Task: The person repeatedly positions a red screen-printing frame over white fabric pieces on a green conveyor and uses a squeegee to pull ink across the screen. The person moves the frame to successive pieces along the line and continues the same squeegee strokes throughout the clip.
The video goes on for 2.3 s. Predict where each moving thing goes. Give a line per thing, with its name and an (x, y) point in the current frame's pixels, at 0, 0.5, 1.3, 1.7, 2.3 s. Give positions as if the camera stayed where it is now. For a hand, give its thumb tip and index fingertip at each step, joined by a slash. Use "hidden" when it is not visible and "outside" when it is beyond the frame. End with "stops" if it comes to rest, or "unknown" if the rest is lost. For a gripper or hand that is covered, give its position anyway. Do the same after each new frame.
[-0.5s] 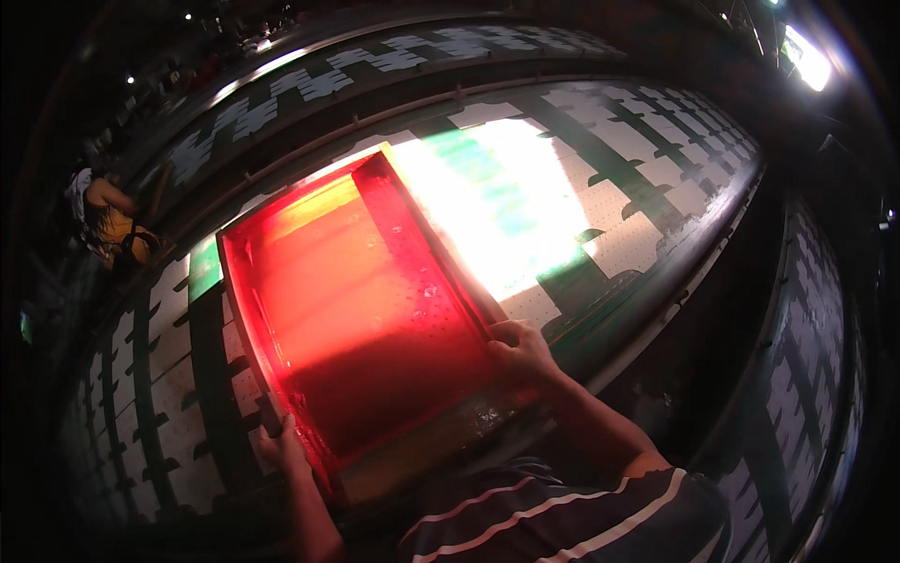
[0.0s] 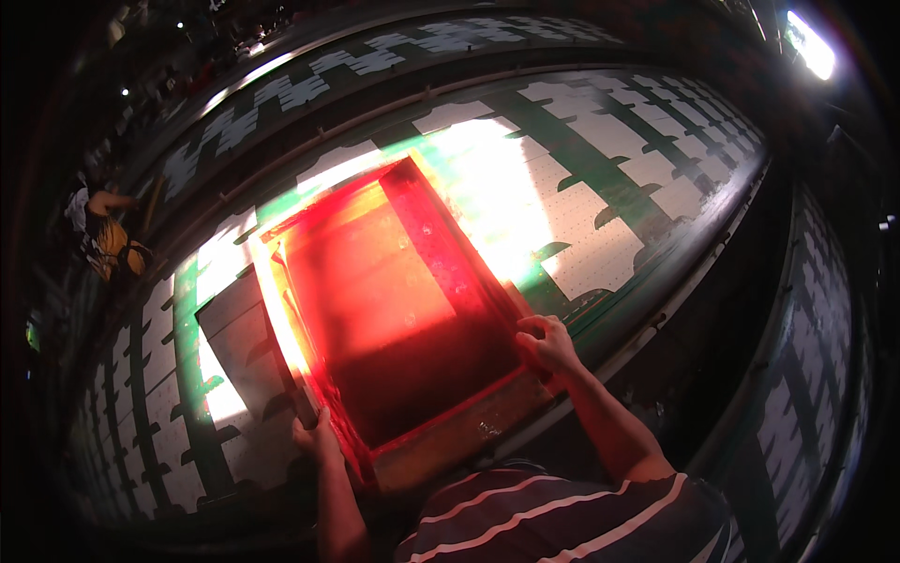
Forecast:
red screen-printing frame: (397, 318) (407, 314) (409, 337) (406, 343) (400, 335)
wooden squeegee: (464, 434) (473, 426) (470, 414) (469, 421) (391, 275)
right hand: (519, 337)/(522, 323) (521, 360)/(519, 330) (474, 437)/(459, 405) (481, 425)/(459, 415) (405, 272)/(384, 273)

